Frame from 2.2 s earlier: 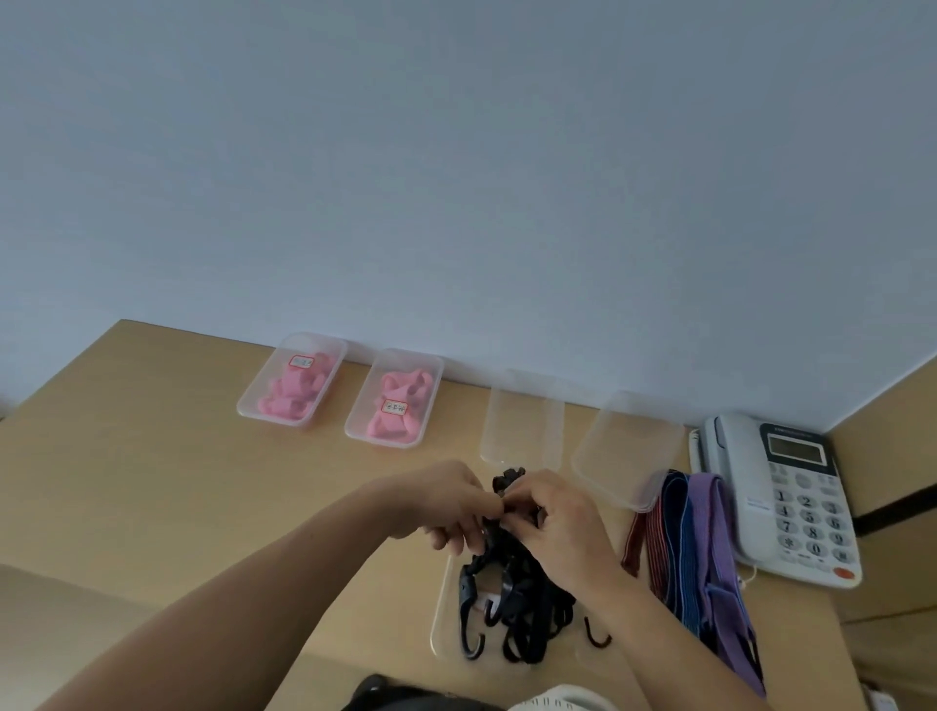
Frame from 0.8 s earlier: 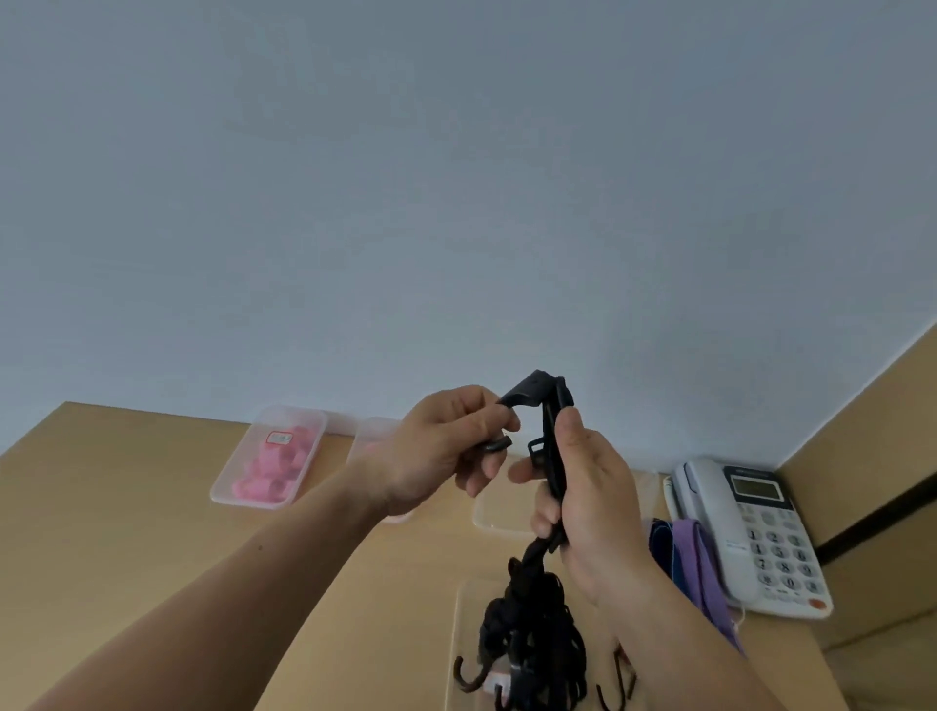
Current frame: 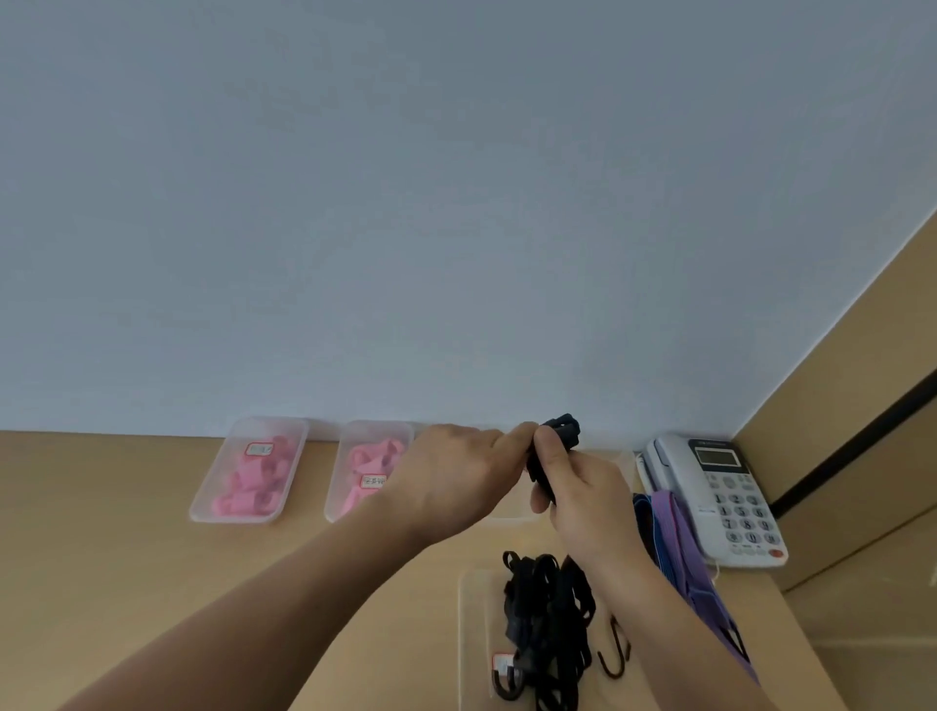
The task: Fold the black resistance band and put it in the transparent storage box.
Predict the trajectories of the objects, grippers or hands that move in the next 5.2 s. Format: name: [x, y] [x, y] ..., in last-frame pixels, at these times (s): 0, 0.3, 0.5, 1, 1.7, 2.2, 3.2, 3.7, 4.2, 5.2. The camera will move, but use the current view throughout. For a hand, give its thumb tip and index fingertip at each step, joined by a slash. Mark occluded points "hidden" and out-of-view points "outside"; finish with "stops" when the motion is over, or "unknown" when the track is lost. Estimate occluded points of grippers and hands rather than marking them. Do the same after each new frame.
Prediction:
black resistance band with hooks: [550, 466] [567, 459] [573, 472] [574, 473] [574, 489] [574, 481] [545, 473] [544, 469] [543, 495] [559, 487]
left hand: [504, 459]/[515, 449] [537, 452]/[548, 429] [538, 435]/[536, 476] [554, 461]/[529, 464] [497, 453]/[515, 464] [493, 457]/[530, 455] [516, 448]/[498, 462] [521, 477]/[525, 450] [522, 471]/[539, 480] [537, 486]/[538, 510]
right hand: [543, 425]/[533, 497] [560, 420]/[546, 472] [574, 426]/[552, 476] [572, 437]/[546, 487] [574, 405]/[543, 476] [574, 403]/[546, 452] [558, 413]/[510, 460] [533, 446]/[531, 504] [547, 463]/[510, 513] [555, 465]/[525, 511]

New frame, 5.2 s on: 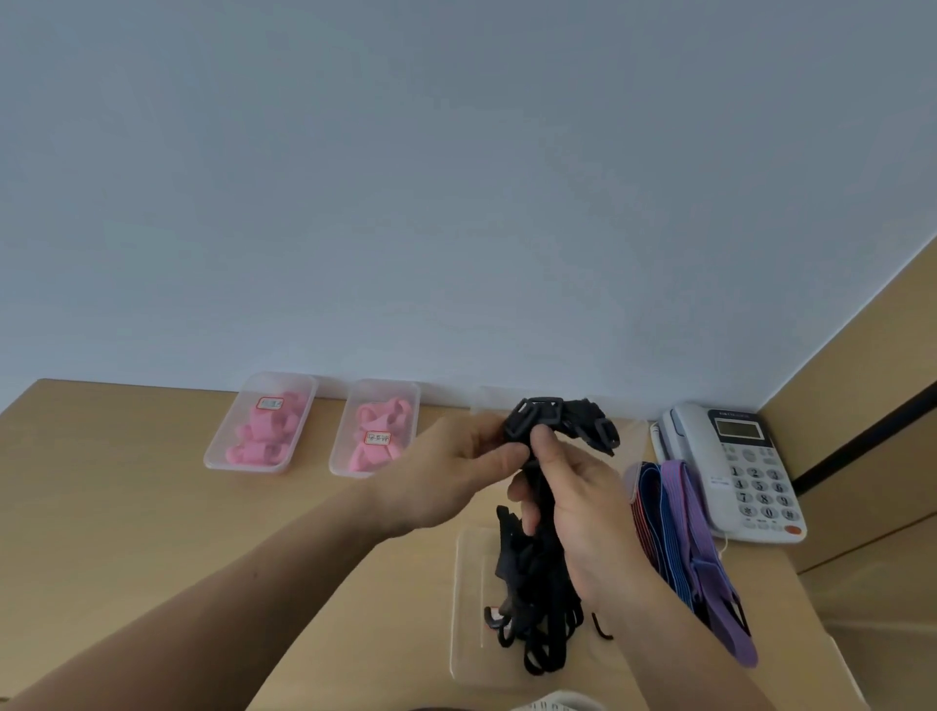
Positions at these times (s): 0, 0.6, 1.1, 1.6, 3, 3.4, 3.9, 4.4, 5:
black resistance band with hooks: [545, 447] [535, 447] [531, 429] [534, 443] [526, 443] [524, 412] [518, 451] [506, 445] [484, 427]
black resistance band with hooks: [530, 598] [530, 598] [530, 598] [530, 598] [530, 598] [530, 598] [530, 598] [530, 598] [550, 609]
left hand: [522, 445]/[524, 469] [478, 424]/[481, 437] [501, 420]/[517, 431] [502, 435]/[518, 413] [495, 442]/[517, 433] [510, 431]/[495, 388] [508, 455]/[524, 408] [498, 448]/[496, 425] [479, 431]/[475, 420]
right hand: [539, 423]/[508, 470] [524, 421]/[507, 455] [518, 419]/[493, 431] [533, 413]/[504, 456] [550, 411]/[506, 449] [551, 407]/[511, 432] [514, 435]/[509, 427] [516, 499]/[506, 452] [503, 499]/[502, 523]

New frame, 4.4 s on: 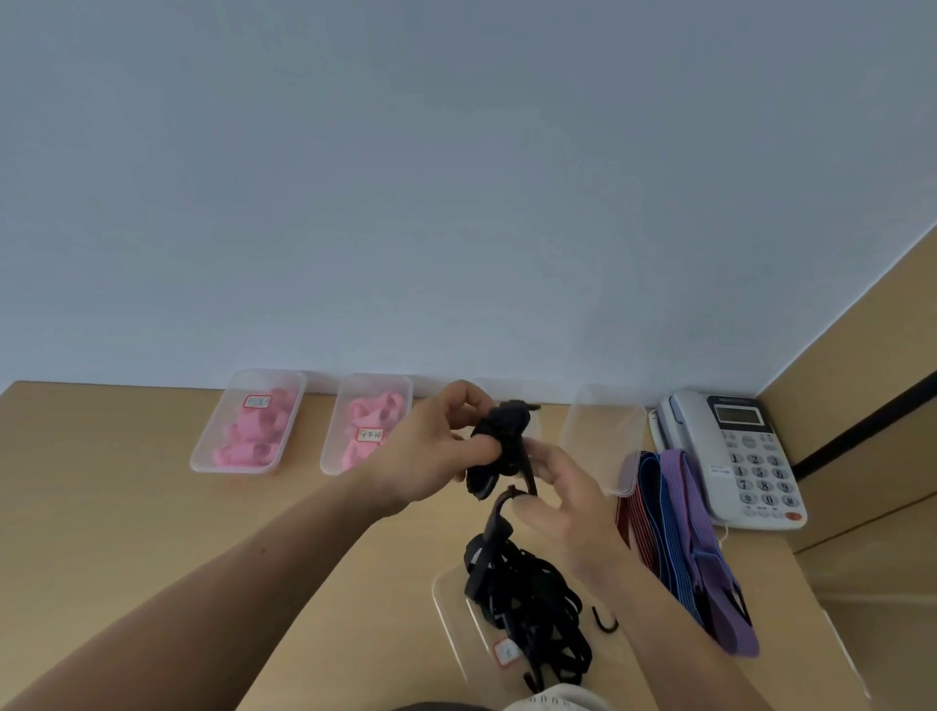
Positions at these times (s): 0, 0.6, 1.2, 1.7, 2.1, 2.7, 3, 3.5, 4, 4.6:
black resistance band with hooks: [502, 444] [478, 425] [478, 444] [460, 455] [434, 443] [501, 389] [490, 392] [491, 396] [500, 392] [504, 395]
black resistance band with hooks: [527, 598] [549, 608] [532, 606] stops
left hand: [493, 449]/[491, 423] [473, 431]/[468, 417] [468, 444]/[468, 423] [470, 458]/[482, 431] [460, 464]/[471, 445] [470, 420]/[466, 395] [476, 428]/[468, 393] [475, 428]/[469, 391] [476, 435]/[473, 427] [479, 422]/[479, 423]
right hand: [513, 499]/[502, 451] [500, 498]/[499, 522] [517, 500]/[494, 472] [491, 465]/[483, 465] [450, 461]/[467, 442] [507, 417]/[502, 394] [500, 420]/[490, 401] [501, 421]/[493, 406] [508, 426]/[504, 403] [513, 433]/[511, 408]

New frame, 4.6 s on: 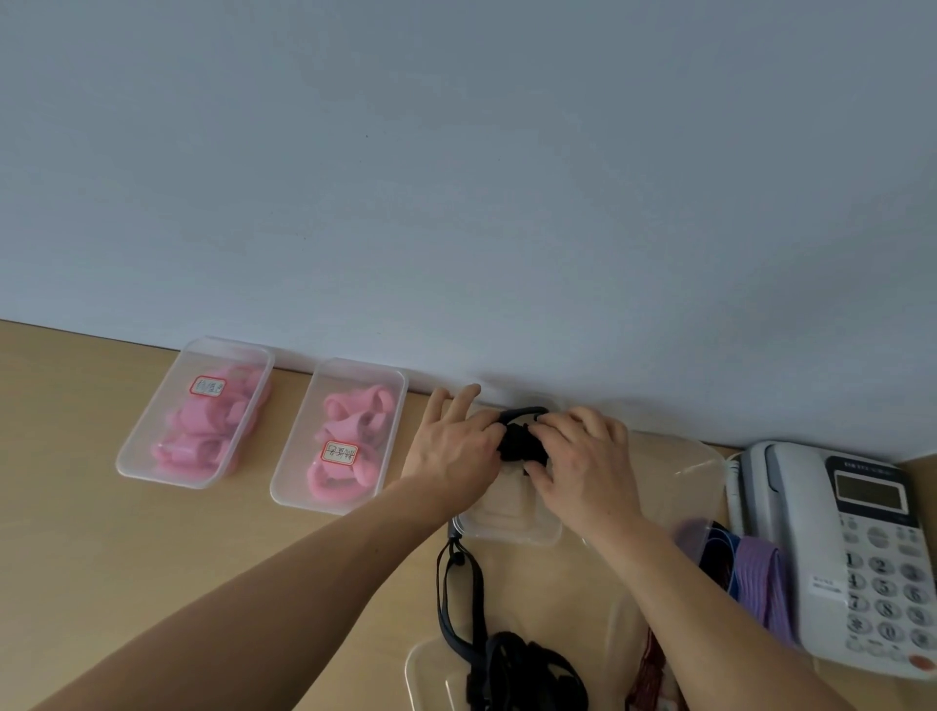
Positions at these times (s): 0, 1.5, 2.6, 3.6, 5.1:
black resistance band with hooks: [520, 440] [478, 564] stops
black resistance band with hooks: [515, 667] [508, 634] [525, 648] [519, 650] [517, 646]
left hand: [487, 448]/[489, 445] [409, 593]/[438, 525] [474, 558]/[495, 589] [509, 606]/[492, 598] [485, 630]/[477, 645]
right hand: [531, 467]/[534, 433] [476, 614]/[476, 635] [516, 553]/[514, 523] [524, 598]/[495, 639] [524, 591]/[480, 646]

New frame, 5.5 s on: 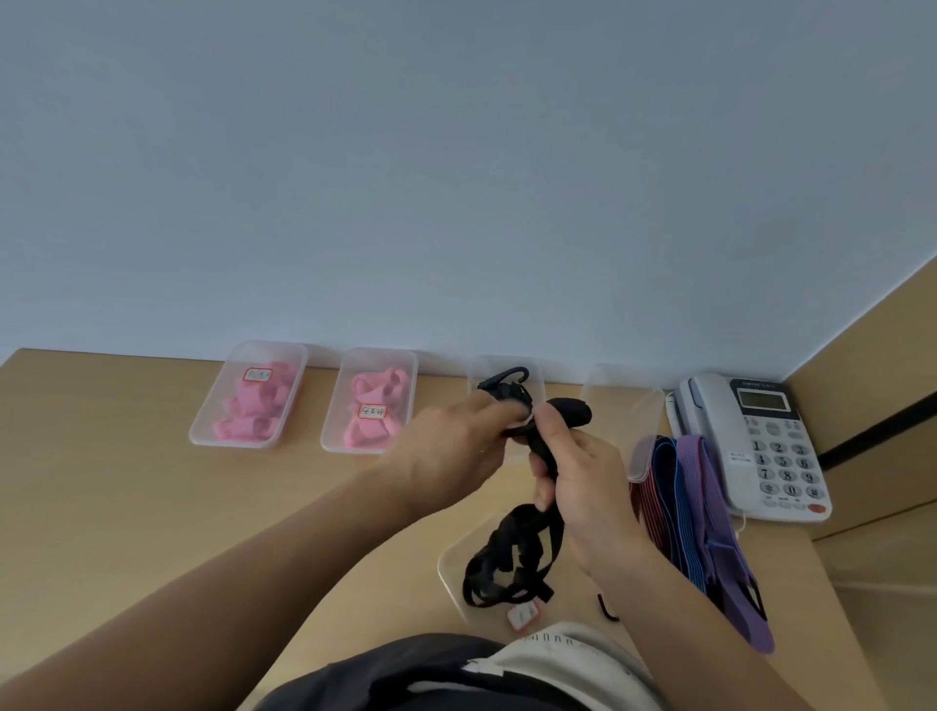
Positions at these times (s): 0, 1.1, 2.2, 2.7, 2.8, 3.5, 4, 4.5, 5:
black resistance band with hooks: [533, 513] [534, 505] [537, 498] [533, 486] [535, 488] [547, 475] [547, 452] [541, 445] [546, 440]
left hand: [491, 437]/[517, 408] [520, 429]/[521, 461] [506, 444]/[503, 454] [519, 421]/[525, 442] [514, 420]/[523, 431] [496, 403]/[523, 387] [530, 406]/[518, 448] [491, 404]/[483, 410] [492, 401]/[503, 386]
right hand: [541, 407]/[522, 462] [541, 411]/[520, 452] [539, 399]/[515, 452] [534, 413]/[508, 426] [530, 412]/[505, 425] [532, 390]/[514, 435] [549, 397]/[527, 429] [521, 405]/[516, 435] [542, 389]/[519, 416]

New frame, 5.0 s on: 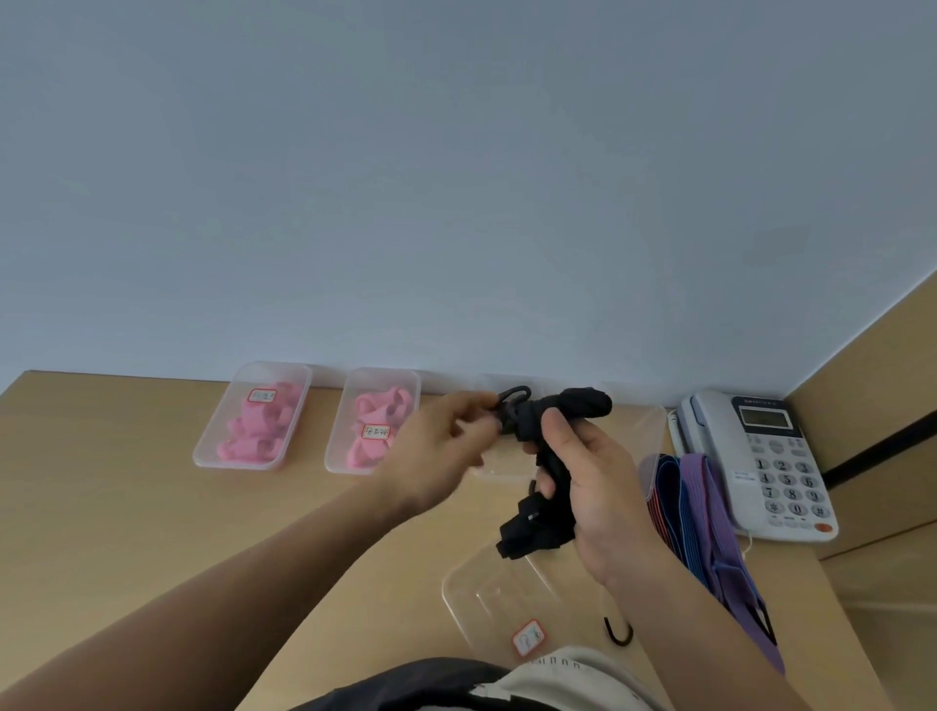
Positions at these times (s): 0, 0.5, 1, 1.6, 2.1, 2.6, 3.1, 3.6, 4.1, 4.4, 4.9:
black resistance band with hooks: [550, 462] [546, 454] [549, 451] [545, 437] [536, 444] [532, 437] [530, 438] [543, 425] [538, 416] [537, 410] [552, 418]
left hand: [496, 423]/[506, 407] [509, 412]/[514, 422] [501, 417]/[522, 396] [525, 436]/[528, 420] [457, 410]/[494, 395] [525, 430]/[510, 407] [513, 428]/[491, 401] [503, 434]/[518, 393] [524, 425]/[516, 399] [521, 423]/[519, 388] [527, 427]/[533, 408]
right hand: [545, 412]/[523, 438] [518, 432]/[520, 445] [558, 393]/[517, 435] [558, 396]/[523, 443] [550, 406]/[502, 431] [539, 415]/[513, 439] [546, 404]/[513, 442] [553, 406]/[528, 410] [546, 404]/[502, 443] [547, 403]/[523, 449] [545, 393]/[509, 447]

